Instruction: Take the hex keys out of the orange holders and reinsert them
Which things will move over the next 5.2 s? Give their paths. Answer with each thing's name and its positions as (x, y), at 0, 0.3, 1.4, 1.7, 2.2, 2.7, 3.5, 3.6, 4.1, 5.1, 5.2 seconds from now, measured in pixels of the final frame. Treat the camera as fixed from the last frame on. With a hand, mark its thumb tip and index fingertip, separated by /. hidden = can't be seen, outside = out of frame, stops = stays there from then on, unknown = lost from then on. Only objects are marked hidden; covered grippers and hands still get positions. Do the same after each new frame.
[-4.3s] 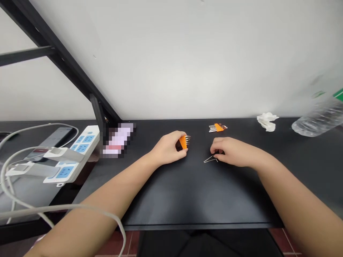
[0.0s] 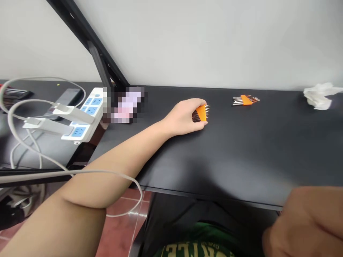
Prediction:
orange hex key holder: (202, 113) (202, 113) (203, 111) (203, 112) (207, 116) (204, 110) (185, 94) (185, 93) (184, 91) stops
orange hex key holder: (246, 101) (246, 101) (246, 101) (246, 101) (246, 101) (246, 101) (235, 103) (227, 109) (212, 115) (214, 111) (212, 112)
thin silver hex key: hidden hidden (213, 118) (213, 119) (213, 126) (209, 119) hidden hidden hidden hidden hidden
bunch of silver hex keys: (238, 101) (238, 101) (238, 101) (238, 101) (238, 101) (238, 101) (228, 102) (219, 109) (207, 119) (207, 112) (206, 112)
left hand: (205, 122)/(208, 110) (205, 122)/(208, 108) (206, 122)/(208, 109) (206, 123)/(208, 110) (210, 128)/(208, 121) (207, 120)/(207, 112) (191, 101)/(192, 88) (197, 105)/(198, 99) (209, 126)/(207, 113) (213, 118)/(217, 109) (214, 116)/(216, 112)

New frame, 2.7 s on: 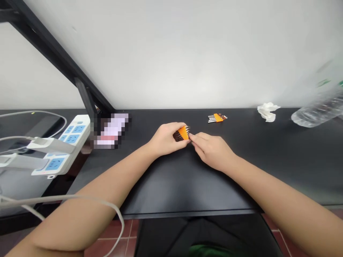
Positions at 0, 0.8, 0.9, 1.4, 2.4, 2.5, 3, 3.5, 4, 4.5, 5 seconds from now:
orange hex key holder: (183, 133) (168, 119) stops
orange hex key holder: (218, 118) (210, 123) (204, 128) (193, 135) (192, 132) (191, 133) (190, 130) (189, 138) (190, 133) (193, 137) (186, 134)
bunch of silver hex keys: (212, 119) (204, 122) (198, 128) (188, 138) (187, 133) (186, 134) (186, 131) (186, 137) (197, 129) (200, 135) (220, 123)
left hand: (188, 140)/(188, 133) (174, 124)/(173, 114) (179, 127)/(179, 122) (191, 145)/(189, 133) (193, 138)/(195, 130) (193, 137)/(194, 132) (187, 135)/(191, 134) (192, 142)/(192, 136) (195, 140)/(191, 128) (198, 146)/(194, 132) (192, 143)/(192, 130)
right hand: (195, 143)/(189, 140) (215, 125)/(214, 125) (209, 128)/(211, 126) (197, 131)/(199, 135) (195, 130)/(195, 137) (195, 131)/(195, 138) (194, 126)/(193, 134) (191, 135)/(189, 132) (197, 129)/(191, 125) (195, 124)/(194, 129) (215, 110)/(212, 118)

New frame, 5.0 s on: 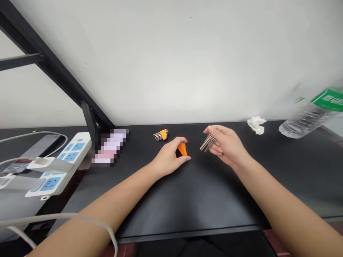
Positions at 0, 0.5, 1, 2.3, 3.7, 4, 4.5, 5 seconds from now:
orange hex key holder: (182, 149) (181, 151) (180, 149) (181, 149) (187, 154) (189, 154) (186, 159) (171, 138)
bunch of silver hex keys: (208, 143) (200, 147) (204, 151) (205, 157) stops
large silver hex key: hidden hidden hidden (212, 131) (193, 149) (192, 151) (190, 154) (175, 141)
left hand: (188, 158)/(187, 145) (186, 159)/(188, 143) (185, 158)/(185, 141) (182, 156)/(181, 145) (187, 162)/(182, 147) (188, 157)/(179, 142) (189, 169)/(192, 155) (170, 132)/(179, 133)
right hand: (206, 128)/(205, 135) (197, 143)/(196, 144) (210, 159)/(212, 162) (217, 140)/(214, 137) (195, 149)/(190, 147) (195, 152)/(187, 150) (193, 154)/(187, 149) (215, 151)/(213, 151)

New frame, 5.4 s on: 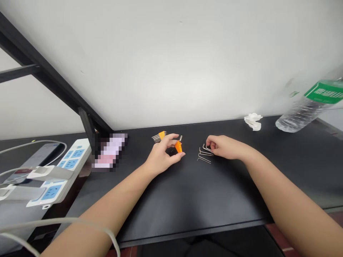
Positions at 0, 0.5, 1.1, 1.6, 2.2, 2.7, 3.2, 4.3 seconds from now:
orange hex key holder: (178, 147) (182, 149) (183, 151) (183, 149) (186, 151) (184, 151) (179, 148) (181, 151)
long silver hex key: (207, 148) (194, 142) (189, 142) (186, 144) (189, 145) (189, 146) (184, 143) hidden
silver hex key: (205, 151) hidden hidden hidden hidden hidden (205, 145) (187, 144)
left hand: (183, 154)/(179, 137) (185, 155)/(185, 138) (187, 157)/(186, 140) (188, 158)/(182, 140) (190, 161)/(189, 143) (190, 160)/(189, 147) (186, 155)/(182, 144) (188, 157)/(179, 152)
right hand: (216, 151)/(210, 148) (197, 141)/(197, 135) (192, 142)/(192, 137) (190, 146)/(182, 140) (191, 142)/(192, 145) (192, 143)/(195, 144) (208, 146)/(208, 148) (190, 143)/(187, 140)

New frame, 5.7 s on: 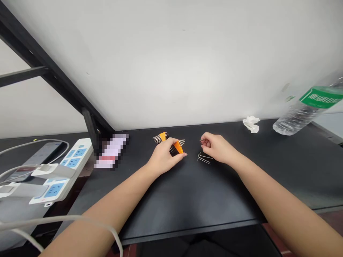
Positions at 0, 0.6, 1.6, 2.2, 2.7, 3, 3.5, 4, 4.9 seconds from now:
silver hex key: (203, 142) (187, 148) hidden hidden hidden hidden hidden hidden hidden
small silver hex key: (205, 156) (205, 156) (205, 156) (204, 151) (187, 149) (186, 149) (182, 146) (180, 143) hidden
right hand: (204, 149)/(201, 144) (192, 147)/(187, 149) (201, 146)/(197, 147) (212, 154)/(211, 156) (191, 149)/(189, 144) (189, 148)/(186, 145) (187, 154)/(179, 140) (189, 159)/(181, 143) (207, 158)/(207, 160)

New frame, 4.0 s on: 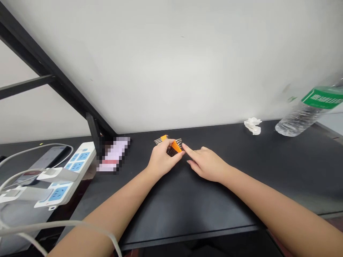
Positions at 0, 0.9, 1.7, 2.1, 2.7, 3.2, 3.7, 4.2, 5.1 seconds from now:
orange hex key holder: (176, 147) (177, 148) (183, 152) (182, 151) (181, 152) (181, 150) (181, 150) (183, 153) (183, 153)
thin silver hex key: hidden (202, 158) (190, 151) (190, 151) (188, 152) (187, 150) (189, 150) (191, 155) (190, 156)
left hand: (182, 152)/(178, 144) (184, 153)/(179, 145) (188, 158)/(185, 148) (188, 157)/(184, 148) (187, 158)/(184, 147) (187, 156)/(184, 146) (185, 156)/(183, 144) (188, 159)/(185, 145) (188, 160)/(185, 146)
right hand: (190, 162)/(182, 146) (208, 161)/(208, 163) (192, 151)/(190, 150) (192, 151)/(188, 150) (194, 152)/(184, 147) (192, 153)/(181, 144) (194, 147)/(185, 146) (196, 152)/(198, 148) (189, 156)/(191, 160)

